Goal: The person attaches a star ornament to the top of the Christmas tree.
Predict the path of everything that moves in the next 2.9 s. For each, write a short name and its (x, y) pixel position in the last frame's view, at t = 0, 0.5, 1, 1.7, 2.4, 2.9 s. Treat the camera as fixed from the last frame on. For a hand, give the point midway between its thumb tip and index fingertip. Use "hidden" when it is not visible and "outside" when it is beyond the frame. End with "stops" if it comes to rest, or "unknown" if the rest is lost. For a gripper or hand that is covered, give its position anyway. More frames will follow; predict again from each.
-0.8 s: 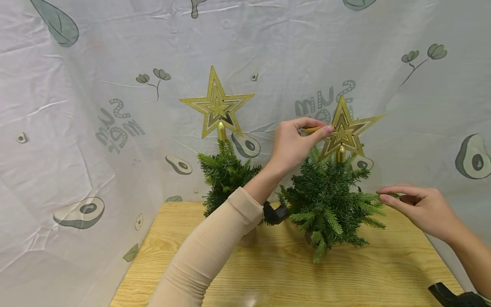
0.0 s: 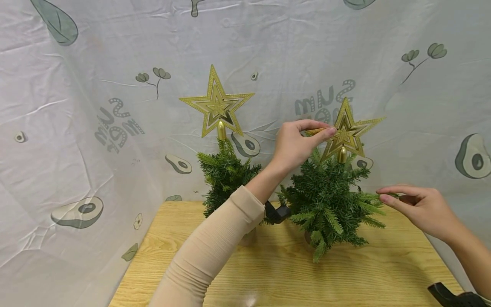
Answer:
gold star tree topper: (345, 134) (348, 136) (348, 139) (347, 146) stops
left hand: (338, 130) (339, 130) (339, 134) (339, 140) (334, 133) (315, 132)
right hand: (384, 195) (384, 196) (384, 197) (386, 198) (392, 189) (405, 186)

